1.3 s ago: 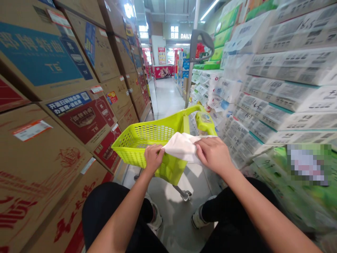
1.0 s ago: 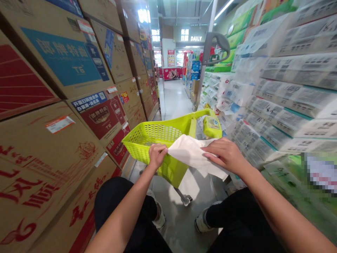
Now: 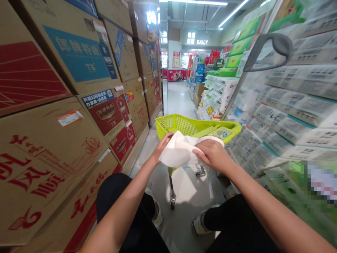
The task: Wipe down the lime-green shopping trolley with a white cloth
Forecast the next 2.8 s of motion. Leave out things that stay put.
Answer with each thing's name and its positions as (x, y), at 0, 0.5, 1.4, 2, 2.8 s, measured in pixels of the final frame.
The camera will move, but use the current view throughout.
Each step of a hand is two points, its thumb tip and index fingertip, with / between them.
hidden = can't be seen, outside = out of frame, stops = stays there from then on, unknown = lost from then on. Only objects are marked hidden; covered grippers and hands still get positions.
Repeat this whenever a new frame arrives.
white cloth: (183, 149) (202, 138) (215, 124) (195, 138) (201, 130)
left hand: (170, 139)/(174, 134) (196, 147)/(196, 147) (172, 138)/(175, 145) (171, 138)/(174, 143) (166, 136)/(171, 140)
right hand: (194, 152)/(197, 154) (209, 122)/(212, 136) (225, 119)/(220, 125) (202, 139)/(195, 135) (209, 135)/(206, 130)

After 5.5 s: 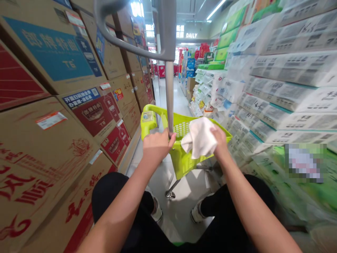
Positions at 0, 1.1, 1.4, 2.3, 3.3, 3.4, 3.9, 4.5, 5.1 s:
white cloth: hidden (192, 152) (219, 152) (209, 149) (213, 149) (193, 148) (212, 150) (195, 148) (171, 149)
left hand: (175, 135)/(168, 139) (168, 133)/(160, 136) (161, 131)/(153, 135) (160, 128)/(154, 131) (163, 129)/(157, 132) (165, 129)/(160, 133) (152, 125)/(146, 131) (148, 127)/(141, 133) (152, 132)/(144, 138)

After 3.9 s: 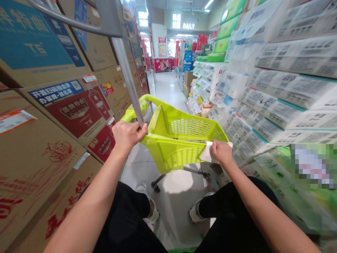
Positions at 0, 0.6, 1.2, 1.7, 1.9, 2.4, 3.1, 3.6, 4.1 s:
lime-green shopping trolley: (178, 137) (178, 137) (176, 139) (185, 137) (189, 137) (178, 135) (176, 134) (180, 134) (176, 134)
white cloth: (212, 151) (193, 150) (166, 152) (201, 150) (178, 147) (206, 148) (203, 144) (168, 143) (212, 148)
left hand: (144, 125)/(136, 132) (139, 127)/(130, 135) (143, 133)/(134, 141) (151, 126)/(144, 131) (156, 126)/(149, 130) (144, 124)/(137, 129) (142, 121)/(136, 125) (150, 122)/(144, 127) (138, 122)/(133, 125)
right hand: (211, 143)/(211, 147) (193, 144)/(193, 147) (164, 142)/(164, 145) (197, 141)/(196, 144) (172, 138)/(171, 140) (200, 139)/(200, 142) (204, 138)/(205, 140) (164, 140)/(164, 130) (215, 147)/(213, 144)

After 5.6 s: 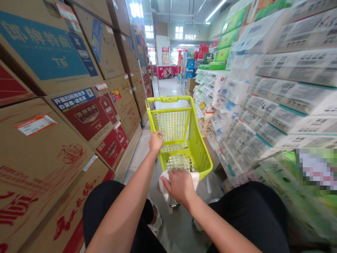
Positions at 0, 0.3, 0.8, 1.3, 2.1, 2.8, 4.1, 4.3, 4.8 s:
lime-green shopping trolley: (177, 141) (179, 139) (176, 147) (180, 150) (182, 151) (194, 140) (197, 137) (195, 135) (197, 138)
white cloth: (176, 183) (179, 184) (183, 192) (194, 199) (204, 161) (202, 150) (201, 146) (212, 143) (180, 152)
right hand: (164, 178)/(171, 179) (177, 179)/(185, 179) (190, 196)/(187, 184) (200, 187)/(199, 184) (204, 153)/(200, 154) (182, 164)/(182, 156) (199, 141)/(202, 142) (213, 137)/(216, 138) (169, 153)/(173, 151)

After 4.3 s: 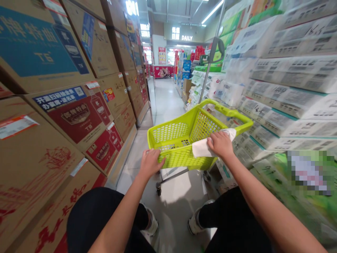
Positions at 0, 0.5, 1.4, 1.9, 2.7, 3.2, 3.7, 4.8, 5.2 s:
lime-green shopping trolley: (191, 138) (192, 140) (188, 138) (183, 140) (185, 143) (191, 142) (187, 147) (185, 141) (184, 141)
white cloth: (208, 145) (175, 155) (187, 149) (221, 133) (208, 146) (183, 161) (214, 149) (187, 155) (174, 157)
left hand: (165, 159)/(161, 157) (161, 160)/(161, 158) (158, 158)/(154, 157) (151, 155)/(146, 154) (154, 161)/(148, 160) (161, 165)/(159, 166) (157, 165)/(151, 164) (156, 163)/(152, 163) (156, 162)/(151, 163)
right hand: (209, 139)/(212, 141) (164, 156)/(168, 154) (185, 150)/(187, 145) (224, 133)/(226, 132) (204, 143)/(205, 146) (165, 160)/(165, 161) (212, 144)/(213, 144) (181, 153)/(187, 152) (168, 157)/(173, 154)

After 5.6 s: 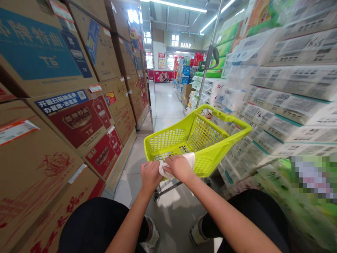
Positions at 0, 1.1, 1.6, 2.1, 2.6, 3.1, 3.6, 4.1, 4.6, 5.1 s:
lime-green shopping trolley: (191, 143) (190, 144) (190, 144) (185, 143) (183, 145) (180, 147) (188, 146) (184, 148) stops
white cloth: (178, 164) (172, 163) (220, 147) (176, 161) (200, 153) (211, 151) (185, 163) (227, 146) (181, 163) (219, 151)
left hand: (162, 168)/(160, 170) (159, 165)/(156, 167) (162, 164)/(159, 163) (152, 164)/(150, 163) (153, 165)/(149, 164) (151, 167)/(147, 166) (160, 169)/(157, 168) (156, 169)/(151, 167) (153, 169)/(148, 168) (156, 167)/(151, 167)
right hand: (164, 168)/(169, 165) (168, 167)/(170, 159) (206, 147)/(207, 144) (178, 160)/(178, 154) (187, 157)/(190, 148) (206, 155)/(206, 144) (170, 171)/(176, 156) (224, 149)/(225, 138) (181, 169)/(184, 152) (199, 159)/(206, 144)

